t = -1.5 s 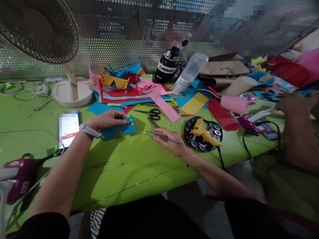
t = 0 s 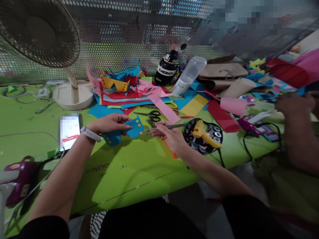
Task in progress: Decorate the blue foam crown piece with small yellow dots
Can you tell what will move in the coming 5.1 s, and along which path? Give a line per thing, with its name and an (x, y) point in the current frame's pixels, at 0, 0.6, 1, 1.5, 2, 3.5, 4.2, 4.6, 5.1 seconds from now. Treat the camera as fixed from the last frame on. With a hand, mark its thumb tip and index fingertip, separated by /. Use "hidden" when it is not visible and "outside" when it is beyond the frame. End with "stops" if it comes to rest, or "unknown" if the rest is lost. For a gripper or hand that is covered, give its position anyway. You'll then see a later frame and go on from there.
blue foam crown piece with yellow dots: (124, 130) (125, 132) (125, 132) (125, 132) (125, 132) (132, 135) stops
metal tweezers: (167, 127) (167, 127) (167, 128) (168, 128) (181, 124) (164, 132) stops
left hand: (134, 129)/(137, 127) (135, 132)/(137, 130) (136, 133)/(136, 132) (136, 133)/(136, 133) (136, 132)/(137, 132) (143, 135)/(144, 134) (144, 137)/(145, 137) stops
right hand: (156, 125)/(156, 125) (158, 125)/(158, 124) (157, 126)/(157, 126) (157, 126)/(157, 126) (171, 119)/(165, 120) (149, 134)/(152, 127) (150, 134)/(152, 129) (152, 132)/(153, 129) (150, 135)/(152, 127)

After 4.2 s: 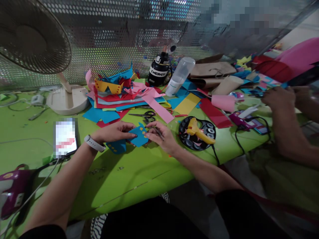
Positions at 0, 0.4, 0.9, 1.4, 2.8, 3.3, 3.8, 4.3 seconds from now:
blue foam crown piece with yellow dots: (129, 138) (128, 138) (128, 138) (129, 132) (119, 103) (118, 104) stops
metal tweezers: (159, 132) (158, 133) (159, 133) (163, 133) (148, 105) (148, 108) (148, 106) (146, 108)
left hand: (138, 138)/(140, 138) (139, 139)/(140, 138) (139, 138)/(139, 138) (131, 123)/(132, 122) (105, 113)/(100, 97) (105, 111)/(97, 96) stops
right hand: (145, 134)/(147, 129) (146, 133)/(147, 129) (145, 136)/(147, 128) (148, 129)/(149, 127) (138, 103)/(141, 101) (136, 106)/(141, 103) (138, 104)/(142, 103) (135, 107)/(139, 105)

